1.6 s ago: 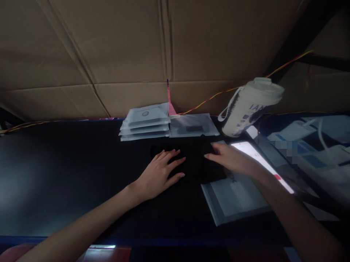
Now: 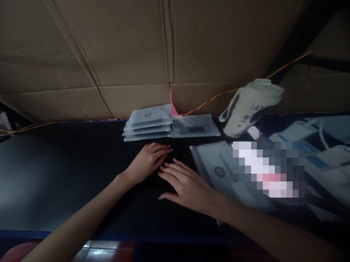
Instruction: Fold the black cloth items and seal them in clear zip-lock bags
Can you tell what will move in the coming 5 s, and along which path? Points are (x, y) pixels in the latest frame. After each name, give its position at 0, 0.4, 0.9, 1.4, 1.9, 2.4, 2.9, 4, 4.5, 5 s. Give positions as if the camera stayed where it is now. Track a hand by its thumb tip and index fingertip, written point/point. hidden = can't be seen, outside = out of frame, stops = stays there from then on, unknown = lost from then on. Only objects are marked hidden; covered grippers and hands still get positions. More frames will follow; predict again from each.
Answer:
black cloth: (170, 169) (163, 167) (163, 169) (163, 146) (168, 173) (169, 172) (153, 152) (192, 189) (186, 195) hidden
frosted zip-lock bag with logo: (227, 177) (227, 177) (227, 177) (227, 177) (227, 177) (225, 177) (199, 166) (194, 162) (203, 168) (198, 172)
left hand: (166, 156)/(174, 151) (158, 161)/(165, 148) (161, 160)/(162, 146) (140, 149)/(137, 132) (163, 179)/(174, 160) (154, 178)/(173, 161) (152, 159)/(155, 142) (167, 199)/(203, 194) (175, 192)/(199, 194) (196, 181)/(200, 186)
right hand: (160, 198)/(159, 176) (160, 195)/(159, 179) (169, 165)/(183, 161) (182, 147)/(180, 140) (177, 180)/(167, 176) (199, 181)/(204, 172) (204, 187)/(190, 181) (226, 196)/(205, 181) (189, 181)/(178, 178) (190, 183)/(173, 178)

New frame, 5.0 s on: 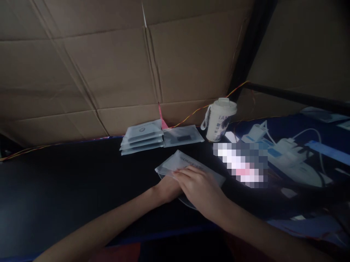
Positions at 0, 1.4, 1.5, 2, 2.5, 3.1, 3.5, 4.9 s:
frosted zip-lock bag with logo: (189, 173) (200, 189) (200, 189) (202, 177) (205, 193) (186, 176) (178, 177) (165, 168)
left hand: (188, 180)/(192, 185) (171, 153)/(172, 159) (173, 154)/(172, 161) (187, 179)/(183, 191) (187, 199)/(181, 214) (185, 177)/(176, 163) (179, 174)/(175, 161) (134, 186)/(149, 159)
right hand: (181, 179)/(168, 178) (174, 154)/(174, 158) (174, 154)/(175, 158) (182, 145)/(183, 148) (173, 157)/(169, 157) (181, 145)/(180, 143) (176, 161)/(179, 152) (194, 138)/(193, 145)

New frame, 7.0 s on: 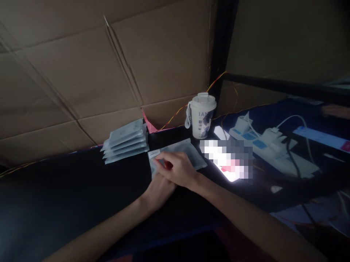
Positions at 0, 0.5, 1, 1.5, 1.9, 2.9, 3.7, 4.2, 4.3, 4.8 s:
frosted zip-lock bag with label: (178, 159) (165, 187) (160, 189) (161, 188) (160, 188) (158, 182) (156, 181) (170, 181) (169, 183) (173, 190)
left hand: (173, 174)/(181, 179) (156, 210)/(158, 213) (121, 156)/(101, 141) (115, 142)/(111, 141) (109, 149)/(101, 144) (169, 201)/(178, 191) (192, 197)/(190, 197) (138, 200)/(143, 197) (135, 201)/(140, 198) (143, 176)/(146, 165)
right hand: (154, 162)/(155, 165) (159, 160)/(161, 161) (156, 165)/(160, 164) (157, 165)/(160, 163) (159, 163)/(166, 163) (201, 214)/(194, 199) (195, 193)/(191, 199) (212, 194)/(206, 195) (210, 203)/(206, 206) (161, 242)/(164, 229)

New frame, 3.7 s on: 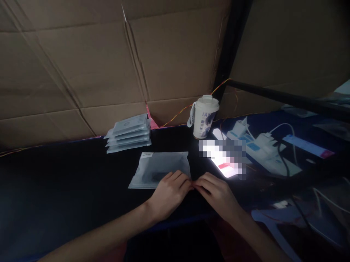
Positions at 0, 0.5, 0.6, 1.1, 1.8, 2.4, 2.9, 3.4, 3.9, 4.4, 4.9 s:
frosted zip-lock bag with label: (162, 170) (175, 169) (173, 171) (175, 182) (182, 179) (179, 179) (169, 175) (177, 179) (174, 183) (178, 183) (181, 182)
black cloth: hidden hidden hidden hidden hidden (182, 185) (163, 175) (131, 157) (135, 178) (143, 184) (136, 186)
left hand: (193, 187)/(191, 188) (142, 187)/(146, 185) (139, 189)/(143, 187) (146, 168)/(149, 157) (160, 163)/(156, 166) (167, 163)/(165, 174) (154, 160)/(155, 164) (114, 144)/(117, 144) (138, 167)/(134, 159) (149, 173)/(149, 171) (101, 185)/(98, 178)
right hand: (196, 184)/(192, 189) (211, 185)/(206, 186) (209, 192)/(205, 195) (164, 224)/(167, 213) (162, 149)/(167, 152) (166, 149)/(170, 155) (171, 145)/(174, 151) (167, 152)/(174, 152) (164, 160)/(169, 149) (168, 183)/(172, 161) (172, 181)/(175, 161)

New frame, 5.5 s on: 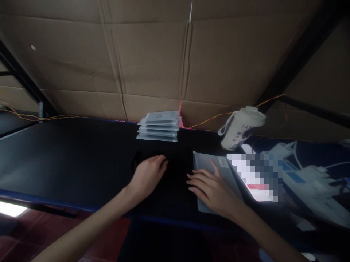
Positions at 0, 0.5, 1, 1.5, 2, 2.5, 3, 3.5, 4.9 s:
black cloth: (164, 178) (143, 178) (152, 178) (176, 169) (173, 160) (175, 178) (179, 178) (184, 181) (180, 183)
left hand: (164, 160)/(165, 163) (97, 158)/(94, 153) (121, 167)/(121, 161) unknown
right hand: (191, 188)/(185, 186) (181, 166)/(180, 152) (180, 169)/(179, 162) (220, 147)/(218, 141) (209, 139)/(205, 138) unknown

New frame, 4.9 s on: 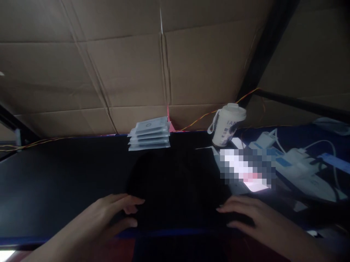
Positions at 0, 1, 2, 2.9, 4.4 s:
black cloth: (178, 191) (179, 190) (177, 185) (179, 187) (173, 179)
left hand: (129, 219)/(137, 199) (176, 173)/(173, 158) (167, 204)/(172, 178) unknown
right hand: (232, 224)/(219, 212) (190, 166)/(194, 151) (195, 195)/(195, 170) (197, 194)/(197, 169) (226, 171)/(226, 166)

